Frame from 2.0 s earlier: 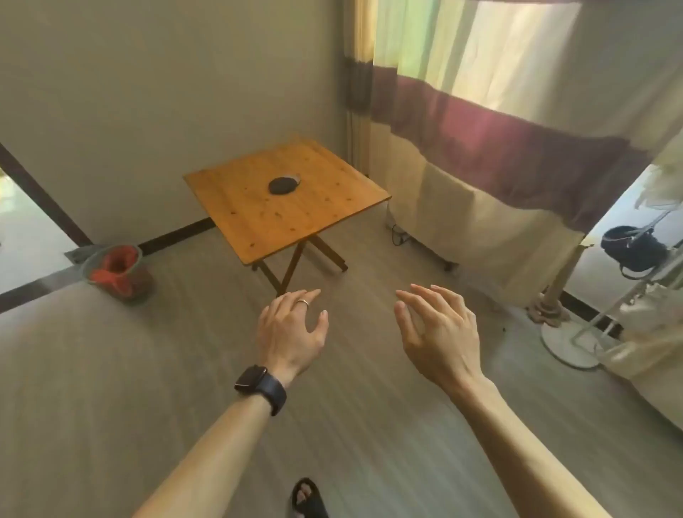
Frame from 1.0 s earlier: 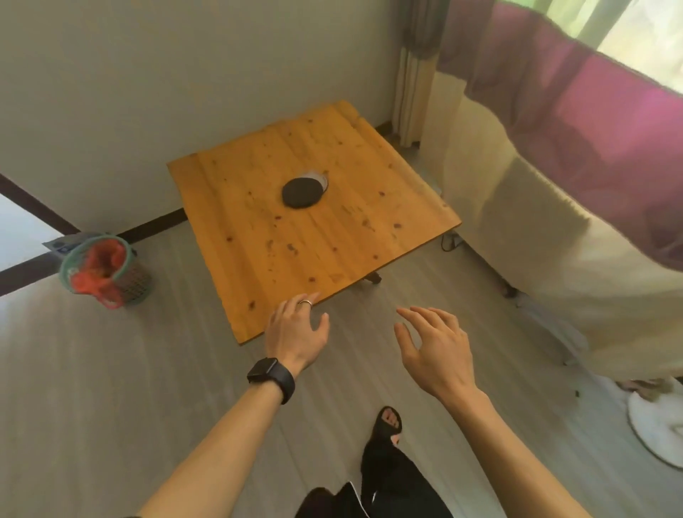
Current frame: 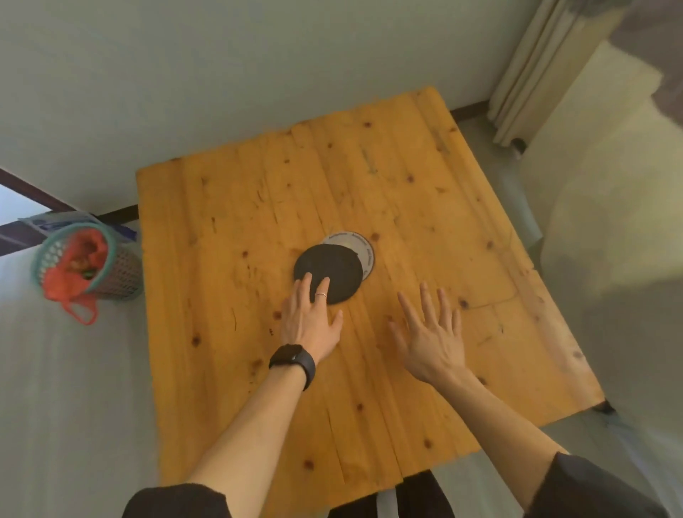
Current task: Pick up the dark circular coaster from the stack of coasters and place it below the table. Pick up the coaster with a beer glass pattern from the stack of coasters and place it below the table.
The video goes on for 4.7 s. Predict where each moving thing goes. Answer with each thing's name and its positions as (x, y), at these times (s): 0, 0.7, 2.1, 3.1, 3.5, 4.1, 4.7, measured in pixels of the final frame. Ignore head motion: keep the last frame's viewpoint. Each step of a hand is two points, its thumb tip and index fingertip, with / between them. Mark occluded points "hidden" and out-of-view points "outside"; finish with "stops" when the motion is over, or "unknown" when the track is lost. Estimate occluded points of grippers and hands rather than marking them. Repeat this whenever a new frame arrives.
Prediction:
dark green coaster with polka-dot teapot: (328, 273) (324, 266) (381, 424) (383, 422) stops
beige coaster with beer mug pattern: hidden (332, 274) (332, 274) (332, 274) (332, 274) (330, 271) (388, 349)
left hand: (339, 308)/(322, 278) (326, 285)/(326, 268) (352, 419)/(345, 426) (356, 427)/(357, 410) (319, 321)/(292, 293) (317, 316)/(289, 290) (354, 318)/(368, 347)
right hand: (391, 318)/(404, 288) (386, 321)/(399, 289) (406, 420)/(417, 424) (409, 421)/(408, 403) (356, 300)/(373, 283) (336, 285)/(363, 264) (412, 369)/(402, 351)

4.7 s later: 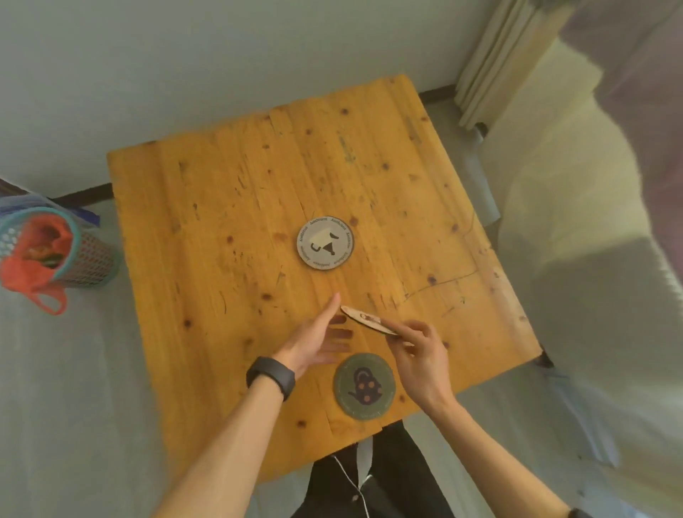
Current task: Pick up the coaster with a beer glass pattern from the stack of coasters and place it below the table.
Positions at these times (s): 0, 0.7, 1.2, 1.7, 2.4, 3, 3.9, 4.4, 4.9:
beige coaster with beer mug pattern: (369, 320) (586, 378) outside (607, 183) (474, 172) (430, 193) stops
left hand: (339, 295)/(351, 320) (568, 360)/(553, 340) outside/(646, 229) (583, 192)/(564, 190) (474, 190)/(474, 196) (441, 211)/(440, 218) (444, 209)/(443, 216) (445, 212)/(431, 219) (376, 243)/(355, 264)
right hand: (389, 336)/(380, 322) (615, 386)/(601, 376) outside (636, 175)/(624, 172) (467, 147)/(462, 151) (419, 174)/(417, 177) (424, 175)/(422, 173) (426, 171)/(426, 175) (354, 216)/(335, 208)

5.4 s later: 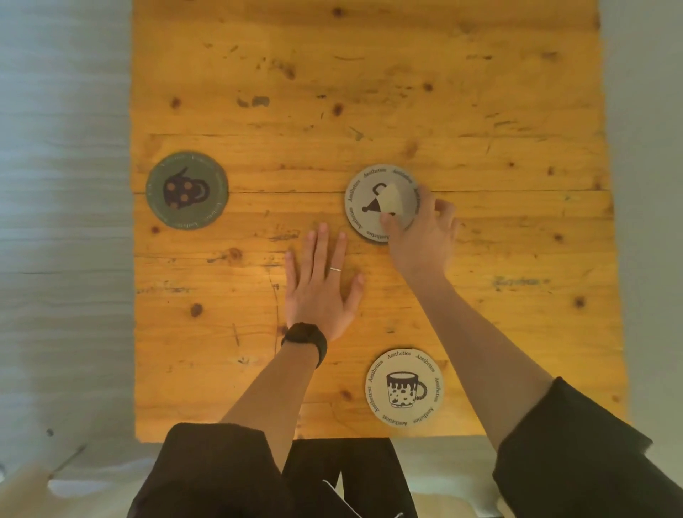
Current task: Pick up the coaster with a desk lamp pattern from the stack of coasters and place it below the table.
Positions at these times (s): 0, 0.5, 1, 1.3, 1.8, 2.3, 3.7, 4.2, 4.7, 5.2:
gray coaster with lamp-like pattern: (382, 202) (416, 233) (515, 434) (588, 491) outside outside (558, 192) (561, 189) (560, 188) (568, 186)
left hand: (354, 273)/(336, 235) (357, 272)/(338, 235) (495, 428)/(486, 389) (575, 477)/(576, 434) outside outside (562, 220)/(553, 231) (566, 218)/(570, 225) (560, 221)/(555, 229) (550, 215)/(532, 223)
right hand: (385, 216)/(420, 188) (442, 240)/(452, 229) (511, 477)/(526, 466) outside/(621, 508) outside outside (553, 167)/(561, 159) (553, 161)/(550, 158) (558, 160)/(557, 153) (553, 160)/(546, 161)

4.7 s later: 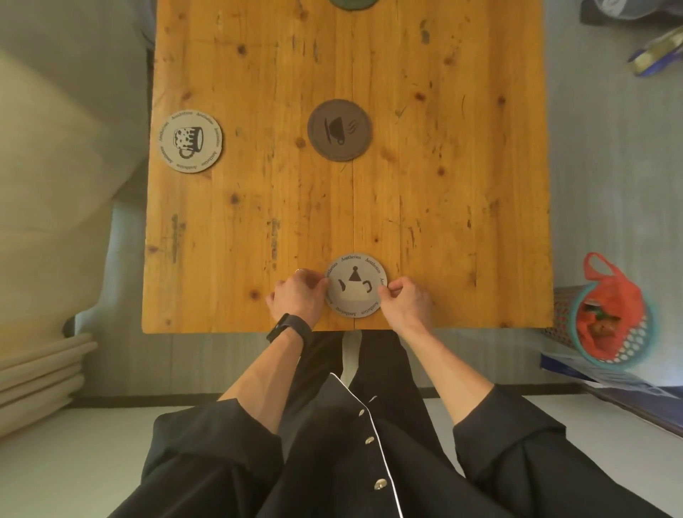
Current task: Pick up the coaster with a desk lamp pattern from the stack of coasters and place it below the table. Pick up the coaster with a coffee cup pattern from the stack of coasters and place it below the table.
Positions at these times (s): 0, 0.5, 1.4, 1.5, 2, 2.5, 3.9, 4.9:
brown coaster with coffee cup pattern: (339, 130) (339, 130) (352, 134) (372, 153) (533, 289) outside (523, 112) (500, 142)
left hand: (324, 274)/(319, 278) (328, 259)/(325, 256) (324, 187)/(307, 155) (318, 189)/(313, 176) (511, 266)/(493, 263) (674, 292)/(654, 289) (520, 133)/(517, 142) (501, 165)/(504, 171)
right hand: (380, 285)/(388, 288) (378, 272)/(379, 270) (363, 147)/(372, 139) (384, 162)/(391, 154) (559, 305)/(565, 300) outside (535, 78)/(528, 85) (501, 112)/(509, 110)

